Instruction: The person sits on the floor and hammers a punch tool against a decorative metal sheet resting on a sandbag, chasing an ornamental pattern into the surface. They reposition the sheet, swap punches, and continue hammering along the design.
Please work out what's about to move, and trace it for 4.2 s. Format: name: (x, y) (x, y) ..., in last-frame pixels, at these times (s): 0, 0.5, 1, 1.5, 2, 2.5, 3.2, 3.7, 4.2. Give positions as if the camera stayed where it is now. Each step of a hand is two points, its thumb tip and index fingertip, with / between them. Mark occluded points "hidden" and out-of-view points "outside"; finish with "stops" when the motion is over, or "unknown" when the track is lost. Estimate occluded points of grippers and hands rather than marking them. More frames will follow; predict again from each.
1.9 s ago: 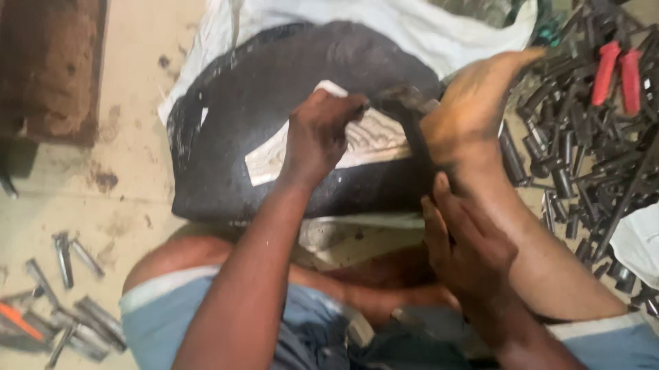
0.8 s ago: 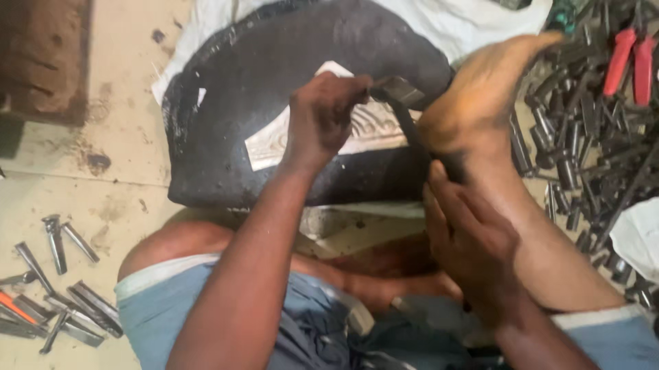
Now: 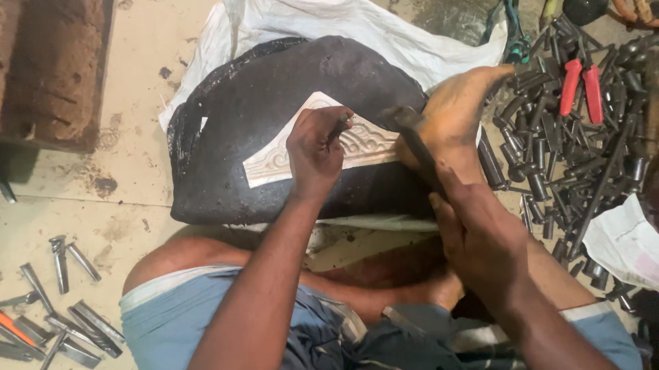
black-handled chasing hammer: (426, 164) (402, 156) (397, 159) (405, 155) (395, 147) (395, 144) (404, 148) (437, 140) (425, 133)
small steel punch: (339, 126) (340, 130) (341, 127) (344, 124) (345, 125) (343, 123) (339, 120) (345, 113) (353, 112)
left hand: (332, 133)/(347, 111) (333, 133)/(348, 113) (334, 132)/(348, 109) (339, 126)/(346, 104) (340, 131)/(351, 108) (341, 130)/(352, 111) (345, 118)/(346, 106) (349, 115)/(354, 101) (355, 116)/(361, 106)
right hand: (439, 200)/(447, 164) (430, 189)/(409, 160) (423, 187)/(401, 161) (421, 179)/(401, 152) (421, 181)/(402, 145) (423, 183)/(401, 145) (427, 179)/(417, 138) (440, 169)/(449, 131) (430, 166)/(429, 137)

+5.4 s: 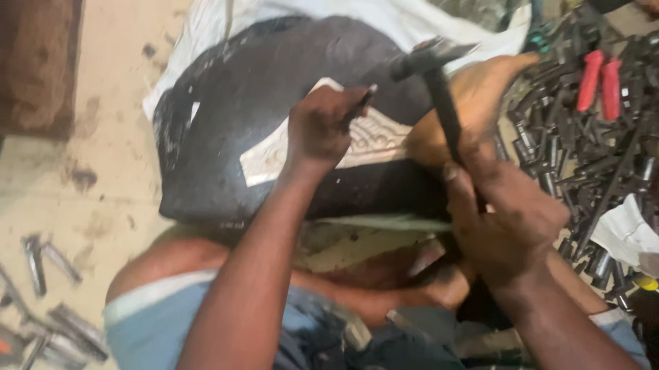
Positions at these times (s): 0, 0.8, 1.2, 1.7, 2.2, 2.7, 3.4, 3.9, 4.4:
black-handled chasing hammer: (452, 132) (452, 132) (436, 147) (414, 228) (391, 243) (399, 230) (367, 156) (375, 151) (372, 145)
small steel punch: (361, 102) (359, 103) (362, 104) (315, 74) (202, 112) (292, 105) (309, 111) (308, 110) (303, 114)
left hand: (355, 106)/(369, 94) (353, 108)/(365, 92) (358, 106)/(365, 94) (326, 73)/(326, 66) (230, 109)/(224, 94) (301, 108)/(300, 94) (294, 123)/(313, 99) (296, 116)/(310, 98) (299, 118)/(310, 100)
right hand: (445, 166)/(450, 146) (447, 175)/(454, 147) (443, 177)/(449, 150) (437, 107)/(447, 68) (429, 88)/(440, 53) (430, 87)/(441, 50) (380, 188)/(385, 156) (388, 181)/(389, 141) (386, 181)/(385, 143)

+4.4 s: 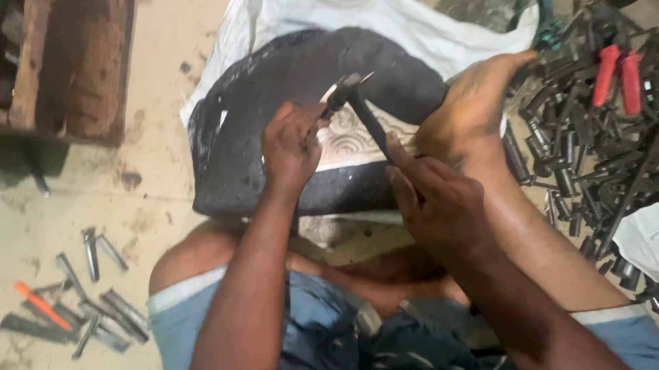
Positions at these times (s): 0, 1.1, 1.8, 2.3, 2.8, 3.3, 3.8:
black-handled chasing hammer: (383, 143) (385, 139) (414, 154) (375, 159) (378, 152) (369, 151) (374, 143)
right hand: (397, 176)/(394, 141) (400, 174)/(396, 140) (416, 178)/(425, 139) (481, 94)/(480, 49) (448, 109)/(458, 68) (394, 182)/(378, 155) (395, 175)/(379, 145)

